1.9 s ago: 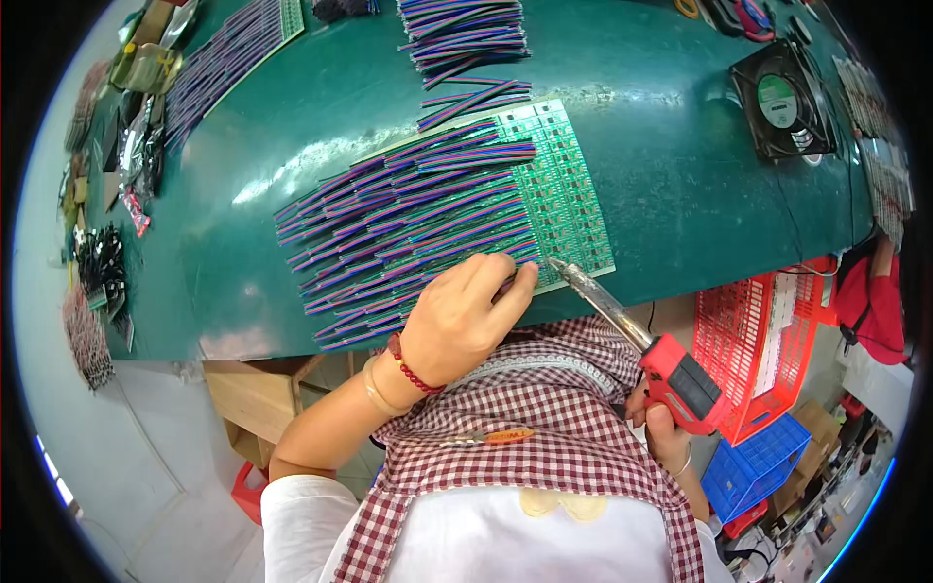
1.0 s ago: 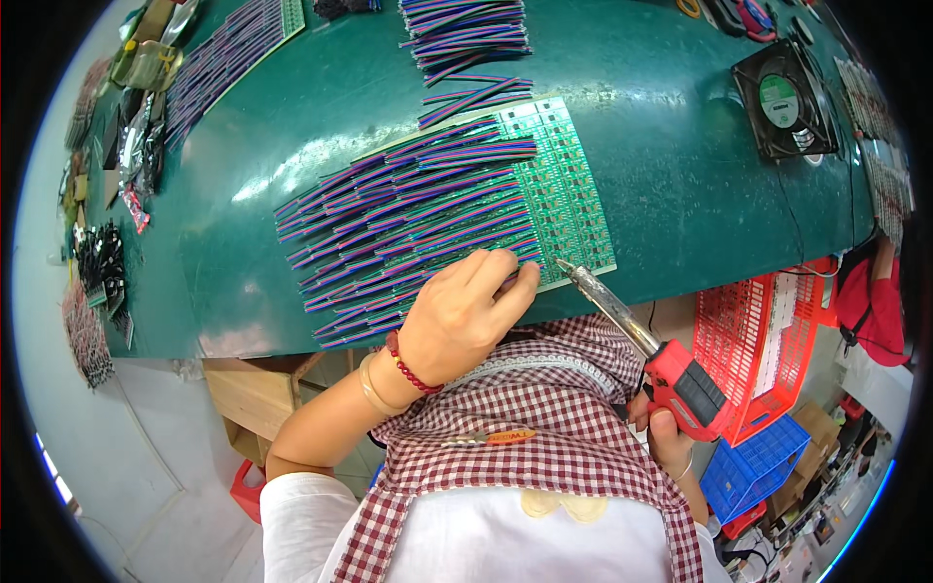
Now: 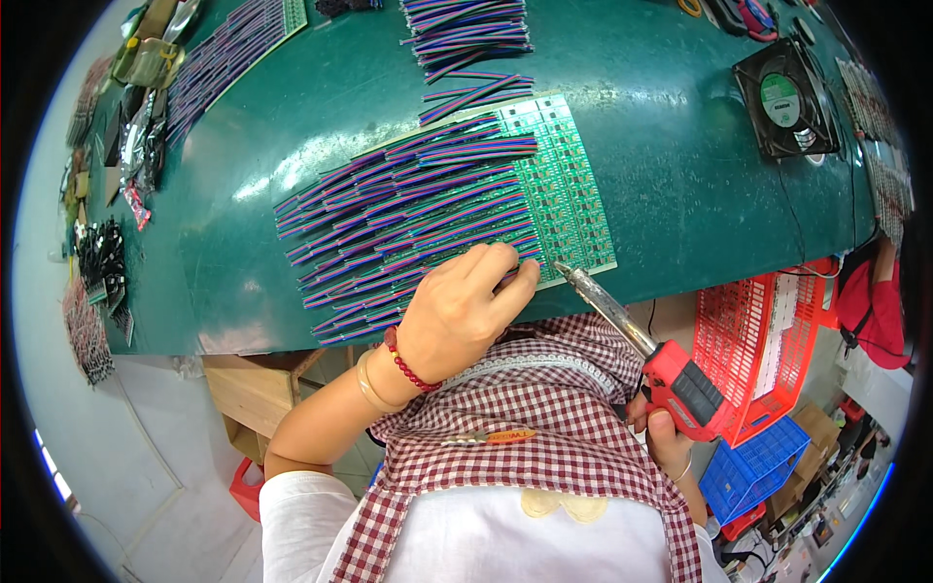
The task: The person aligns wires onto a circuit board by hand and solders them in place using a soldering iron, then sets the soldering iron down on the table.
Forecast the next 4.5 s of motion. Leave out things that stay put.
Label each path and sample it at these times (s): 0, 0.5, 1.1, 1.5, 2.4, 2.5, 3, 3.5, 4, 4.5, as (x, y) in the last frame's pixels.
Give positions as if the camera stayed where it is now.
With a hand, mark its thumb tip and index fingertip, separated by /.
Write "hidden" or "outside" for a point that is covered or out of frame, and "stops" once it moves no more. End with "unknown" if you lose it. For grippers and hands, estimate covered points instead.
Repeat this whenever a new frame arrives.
red soldering gun: (669, 366) (676, 367) (701, 355) (718, 346) (661, 367) (659, 367) (665, 371) stops
multicolored ribbon wire: hidden hidden hidden (513, 146) (514, 280) stops
left hand: (508, 289)/(532, 267) (509, 291)/(532, 268) (515, 187)/(520, 174) (521, 177)/(521, 167) (513, 299)/(537, 278) stops

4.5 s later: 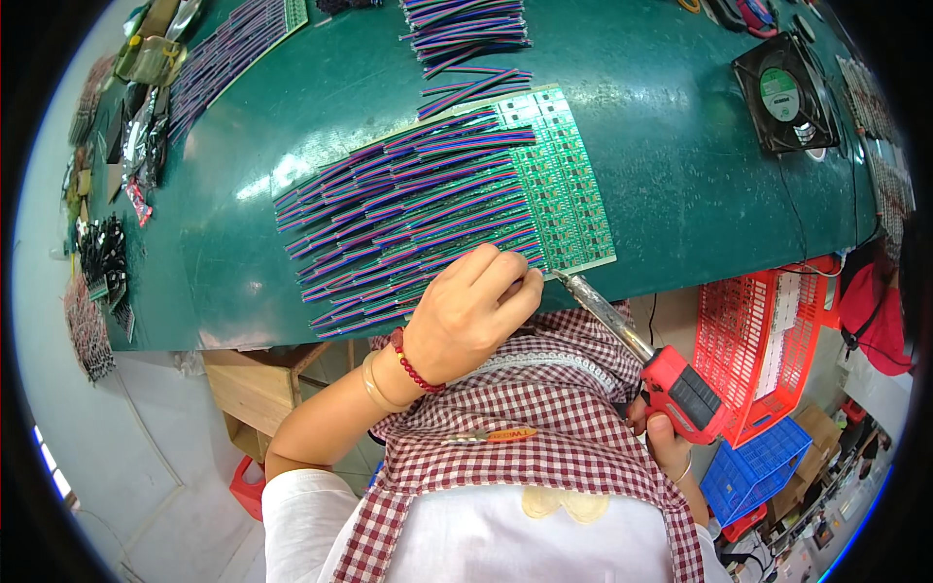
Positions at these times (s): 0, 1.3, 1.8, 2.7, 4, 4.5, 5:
red soldering gun: (666, 370) (759, 205) (688, 141) (669, 232) (658, 263) (663, 270) (667, 276)
green circuit board panel with wires: (490, 200) (490, 200) (476, 200) (465, 242) (471, 284) stops
multicolored ribbon wire: (516, 273) (485, 289) (485, 289) hidden hidden hidden hidden
multicolored ribbon wire: hidden (505, 141) (496, 141) (486, 150) (486, 164) (488, 169) (490, 174)
left hand: (513, 300)/(536, 277) (493, 136)/(493, 122) (493, 139)/(480, 135) (490, 167)/(493, 155) (491, 181)/(496, 171) (492, 187)/(496, 179) (495, 192)/(497, 183)
right hand: (643, 417)/(635, 413) (762, 266)/(719, 227) (705, 200)/(656, 179) (662, 300)/(651, 266) (647, 332)/(640, 307) (647, 339)/(644, 310) (654, 345)/(647, 313)

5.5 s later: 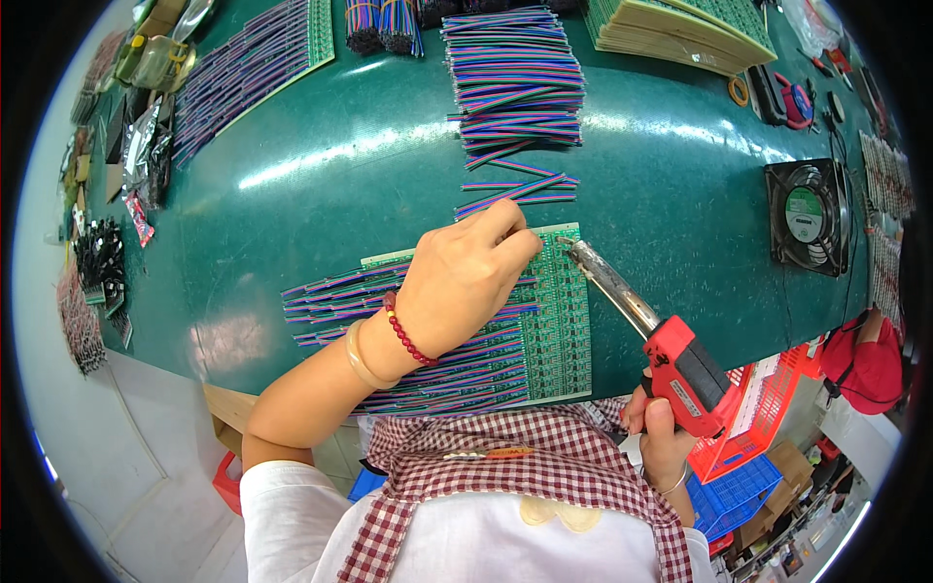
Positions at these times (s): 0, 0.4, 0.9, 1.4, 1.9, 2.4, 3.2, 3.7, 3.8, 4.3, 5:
red soldering gun: (671, 343) (680, 346) (683, 347) (683, 348) (661, 349) (674, 353) (658, 356) (657, 352) (662, 352) (672, 361) (719, 351)
multicolored ribbon wire: hidden hidden hidden (524, 269) (518, 250) (518, 252) (520, 251) (520, 246) (520, 245) (520, 250) (517, 242)
multicolored ribbon wire: (515, 192) (515, 192) (515, 192) (515, 192) (515, 192) (515, 192) (515, 192) (515, 192) (515, 192) (515, 192) (536, 170)
right hand: (651, 399)/(637, 393) (657, 405)/(651, 367) (663, 407)/(653, 366) (665, 408)/(654, 364) (643, 408)/(635, 376) (648, 414)/(643, 375) (640, 415)/(636, 382) (639, 411)/(634, 377) (640, 412)/(634, 381) (649, 419)/(642, 381) (698, 403)/(685, 362)

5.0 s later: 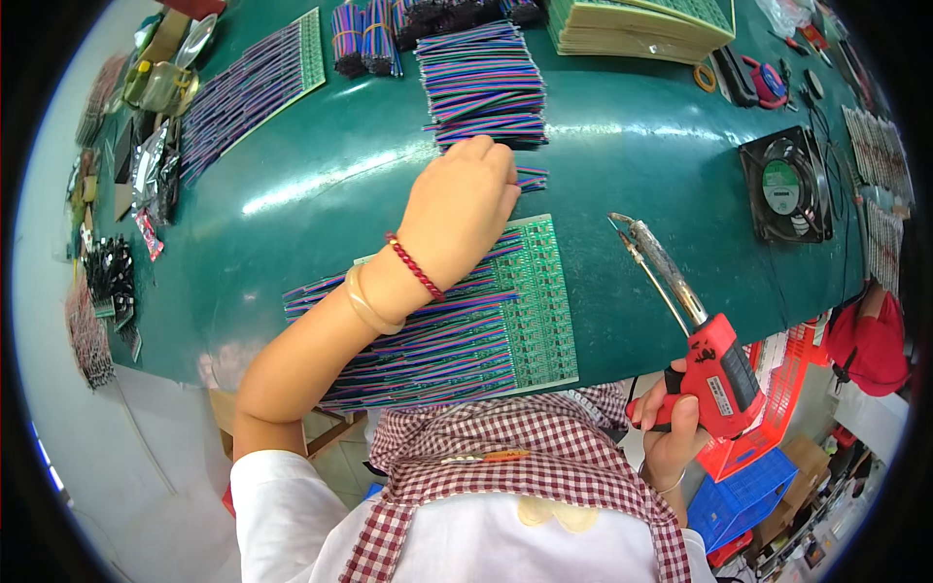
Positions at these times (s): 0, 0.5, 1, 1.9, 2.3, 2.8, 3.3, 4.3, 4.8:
red soldering gun: (711, 343) (689, 345) (644, 340) (646, 351) (645, 354) (649, 354) (670, 348) (678, 337) (683, 334)
multicolored ribbon wire: (516, 178) (509, 254) (502, 253) (501, 257) (502, 258) (503, 259) (476, 252) stops
left hand: (507, 187)/(501, 178) (505, 255)/(508, 249) (499, 273)/(511, 261) (502, 277)/(512, 269) (502, 277)/(512, 269) (502, 277)/(515, 268) (502, 272)/(510, 262) (512, 334)/(515, 321) (510, 313)/(513, 305)
right hand: (692, 396)/(678, 357) (676, 402)/(663, 362) (628, 401)/(626, 366) (621, 410)/(620, 385) (620, 413)/(620, 386) (621, 414)/(623, 378) (646, 407)/(644, 367) (663, 393)/(656, 356) (664, 392)/(658, 356)

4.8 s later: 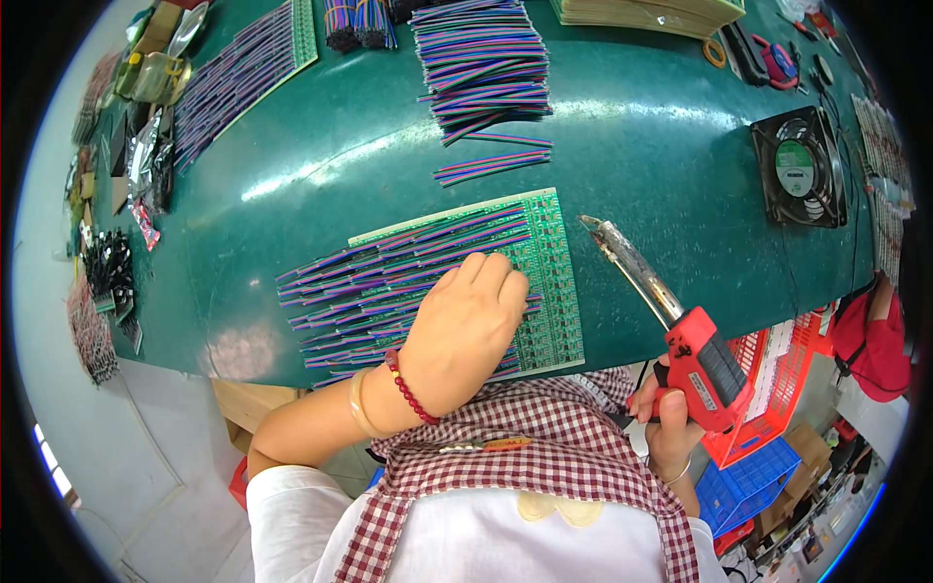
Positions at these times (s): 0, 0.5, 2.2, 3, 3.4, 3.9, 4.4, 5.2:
red soldering gun: (691, 334) (671, 344) (651, 357) (676, 353) (693, 348) (674, 352) (650, 347) (657, 354)
multicolored ribbon wire: (525, 299) (518, 254) (505, 261) (507, 256) (498, 255) hidden hidden hidden
multicolored ribbon wire: hidden (504, 318) (504, 318) (504, 318) (524, 309) (506, 267) (503, 263) (500, 260)
left hand: (513, 307)/(516, 299) (512, 270)/(520, 256) (501, 278)/(518, 268) (502, 275)/(519, 265) (512, 320)/(515, 303) (500, 282)/(521, 269) (501, 278)/(522, 263) (501, 274)/(520, 263)
right hand: (669, 393)/(664, 354) (647, 404)/(647, 364) (624, 416)/(623, 394) (653, 408)/(639, 391) (667, 404)/(662, 364) (650, 408)/(647, 370) (630, 405)/(627, 384) (634, 409)/(629, 394)

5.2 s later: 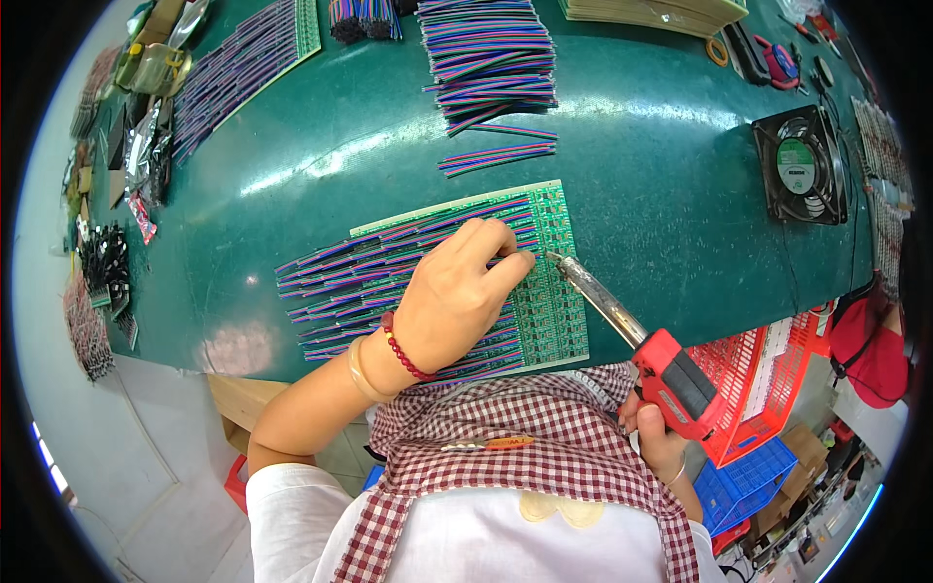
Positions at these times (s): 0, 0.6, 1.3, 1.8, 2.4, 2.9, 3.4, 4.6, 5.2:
red soldering gun: (657, 354) (656, 356) (705, 344) (775, 317) (753, 232) (734, 242) (741, 263) (783, 318) (774, 330)
small bunch of multicolored wires: hidden hidden hidden hidden hidden hidden hidden (531, 122) (528, 222)
left hand: (505, 272)/(524, 261) (507, 271)/(524, 261) (514, 299)/(538, 273) (650, 416)/(680, 340) (666, 396)/(682, 323) (660, 407)/(665, 328) (662, 415)/(673, 338) (520, 129)/(524, 115) (526, 218)/(529, 204)
right hand: (635, 409)/(629, 394) (630, 411)/(629, 386) (674, 398)/(666, 362) (760, 389)/(731, 323) unknown

